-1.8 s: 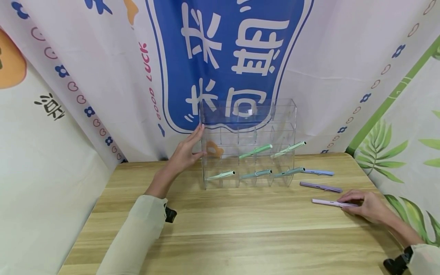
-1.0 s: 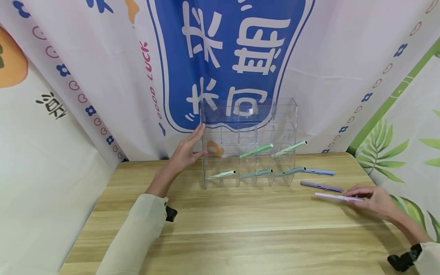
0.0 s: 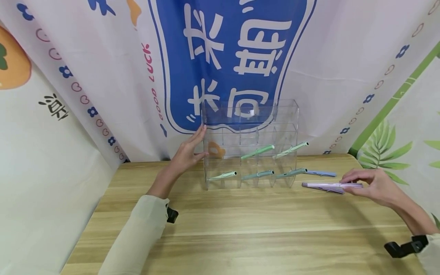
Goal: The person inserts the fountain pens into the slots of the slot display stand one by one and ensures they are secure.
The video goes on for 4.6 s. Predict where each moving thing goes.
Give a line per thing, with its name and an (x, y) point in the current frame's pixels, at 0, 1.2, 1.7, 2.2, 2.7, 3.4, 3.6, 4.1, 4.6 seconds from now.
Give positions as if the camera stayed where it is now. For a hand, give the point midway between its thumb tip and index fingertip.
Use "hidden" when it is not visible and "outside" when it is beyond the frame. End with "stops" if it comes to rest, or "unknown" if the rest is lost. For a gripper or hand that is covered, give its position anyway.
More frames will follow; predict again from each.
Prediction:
pale lilac fountain pen: (335, 186) (301, 169) (285, 162) (269, 158) (256, 154) (240, 150) (236, 149) (227, 152) (222, 153)
right hand: (336, 186) (302, 170) (286, 165) (270, 160) (257, 155) (240, 151) (235, 150) (225, 151) (220, 151)

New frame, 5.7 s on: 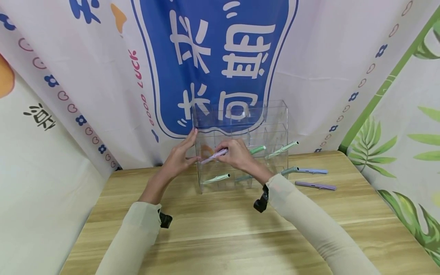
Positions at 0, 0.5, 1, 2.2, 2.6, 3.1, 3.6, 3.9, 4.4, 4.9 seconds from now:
right hand: (209, 155) (212, 153) (216, 149) (248, 157) (263, 165) (281, 173) (298, 179) (305, 179) (314, 184) (317, 188)

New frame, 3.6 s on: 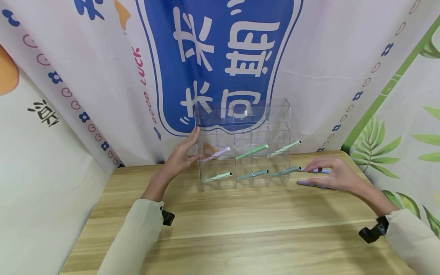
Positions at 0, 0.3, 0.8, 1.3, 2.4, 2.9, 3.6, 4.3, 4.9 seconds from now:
dark purple fountain pen: (316, 185) (316, 185) (316, 185) (317, 184) (316, 184) (316, 184) (320, 183) (327, 174) (331, 163)
right hand: (300, 178) (308, 179) (316, 184) (319, 187) (318, 187) (318, 188) (323, 186) (329, 174) (334, 164)

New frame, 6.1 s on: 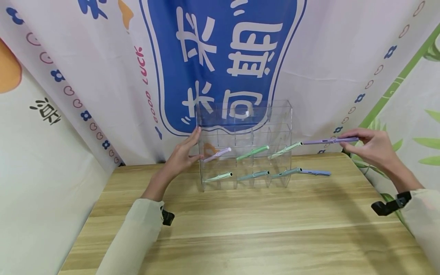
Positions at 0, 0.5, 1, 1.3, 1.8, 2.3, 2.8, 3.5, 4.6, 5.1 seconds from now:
dark purple fountain pen: (330, 141) (325, 133) (314, 127) (309, 126) (301, 125) (292, 126) (289, 128) stops
right hand: (336, 143) (330, 135) (317, 129) (311, 127) (302, 125) (292, 126) (287, 128) (285, 127) (302, 132) (311, 143)

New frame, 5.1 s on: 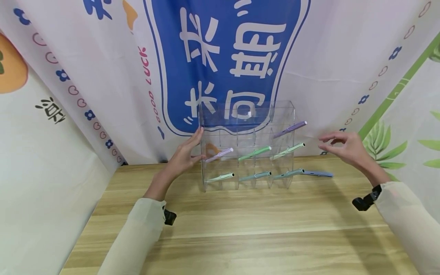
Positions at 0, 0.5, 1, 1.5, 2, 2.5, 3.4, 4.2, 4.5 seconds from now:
blue fountain pen: (316, 173) (316, 173) (316, 173) (316, 173) (317, 174) (317, 173) (316, 175) (323, 175) (326, 173)
right hand: (313, 144) (315, 157) (313, 167) (313, 173) (311, 175) (311, 175) (315, 177) (324, 175) (326, 173)

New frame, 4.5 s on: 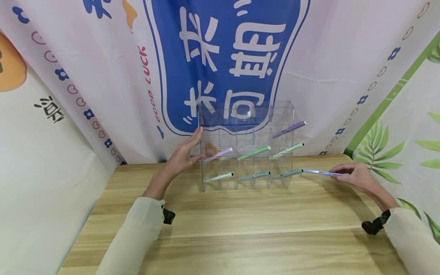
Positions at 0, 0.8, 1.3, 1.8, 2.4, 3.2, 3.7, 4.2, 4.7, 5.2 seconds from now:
blue fountain pen: (325, 173) (334, 166) (336, 162) (333, 155) (322, 146) (297, 140) (284, 136) (274, 132) (265, 130) (259, 128)
right hand: (325, 173) (335, 168) (338, 163) (335, 156) (323, 148) (297, 142) (283, 137) (273, 133) (264, 129) (257, 128)

